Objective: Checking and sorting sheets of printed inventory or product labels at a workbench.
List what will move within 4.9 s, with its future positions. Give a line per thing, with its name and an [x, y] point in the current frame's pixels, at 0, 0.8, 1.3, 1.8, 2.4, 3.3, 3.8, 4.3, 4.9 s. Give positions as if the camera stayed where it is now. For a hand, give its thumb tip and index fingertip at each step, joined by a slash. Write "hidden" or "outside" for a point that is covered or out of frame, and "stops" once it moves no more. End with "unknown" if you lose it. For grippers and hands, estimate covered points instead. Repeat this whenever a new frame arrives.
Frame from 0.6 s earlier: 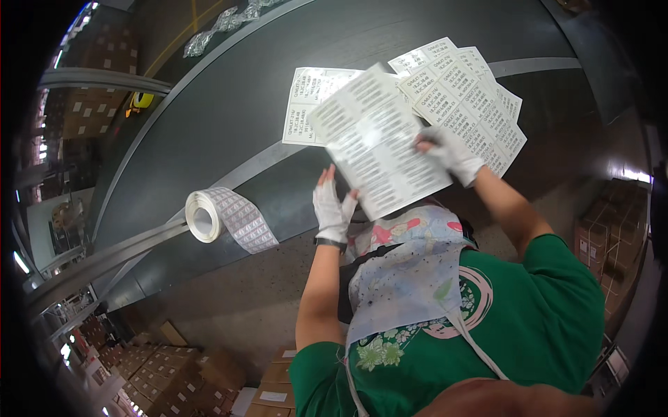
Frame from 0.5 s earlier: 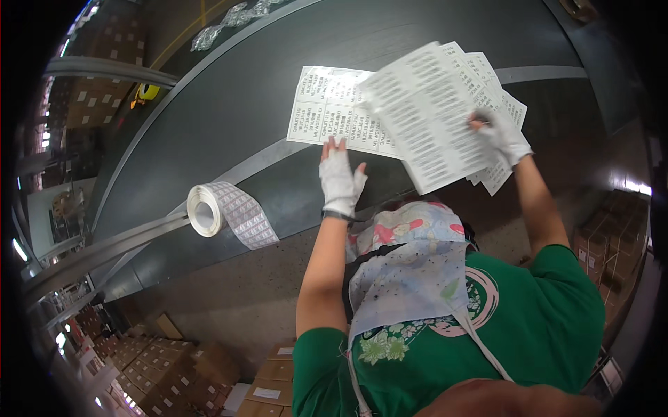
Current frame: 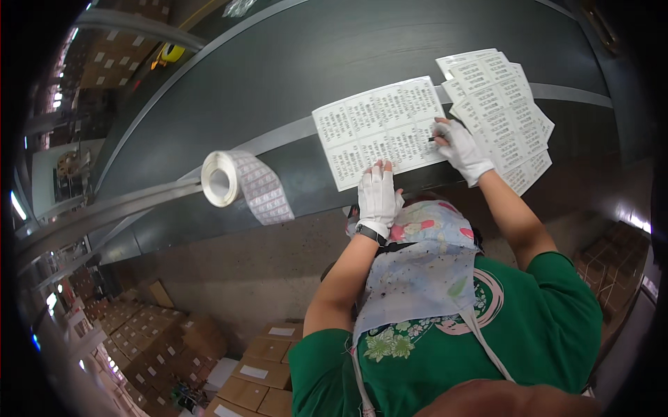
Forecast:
printed label sheet: [380, 130] [381, 142] [379, 143] [382, 145] stops
small dark blade tool: [433, 139] [432, 138] [431, 138] [452, 132] [402, 161] [396, 112] [424, 98] [421, 115] [417, 135]
left hand: [395, 190]/[382, 160] [374, 200]/[357, 170] [367, 203]/[352, 171] [361, 192]/[348, 167] [368, 172]/[360, 146] [370, 186]/[362, 156] [370, 184]/[361, 154] [365, 175]/[339, 138] [363, 178]/[337, 139]
right hand: [442, 138]/[441, 131] [342, 164]/[330, 157] [442, 145]/[429, 135] [460, 143]/[450, 132] [405, 166]/[401, 158] [408, 116]/[394, 111] [434, 104]/[423, 95] [382, 154]/[370, 150] [430, 139]/[414, 134]

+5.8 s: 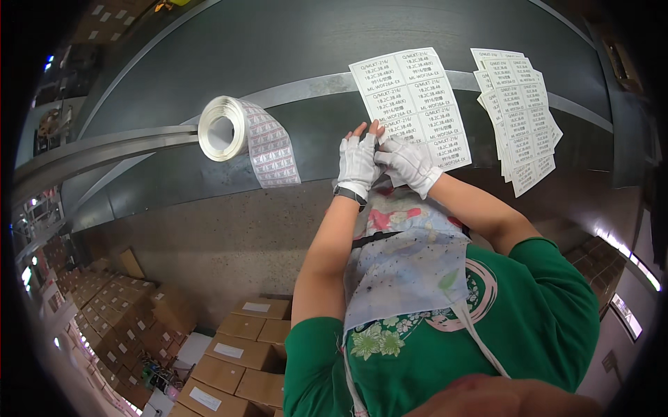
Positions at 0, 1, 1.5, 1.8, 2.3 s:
printed label sheet: [524, 125] [514, 118] [509, 138] [519, 137] [568, 106]
printed label sheet: [411, 113] [419, 110] [415, 102] [411, 100] [488, 83]
fanned stack of label sheets: [518, 119] [504, 113] [497, 129] [504, 129] [554, 98]
left hand: [388, 163]/[376, 121] [391, 131]/[354, 101] [389, 118]/[343, 100] [378, 103]/[354, 94] [451, 86]/[433, 70]
right hand: [388, 167]/[380, 160] [524, 120]/[546, 107] [520, 154]/[533, 144] [531, 151]/[529, 134] [560, 135]/[544, 96]

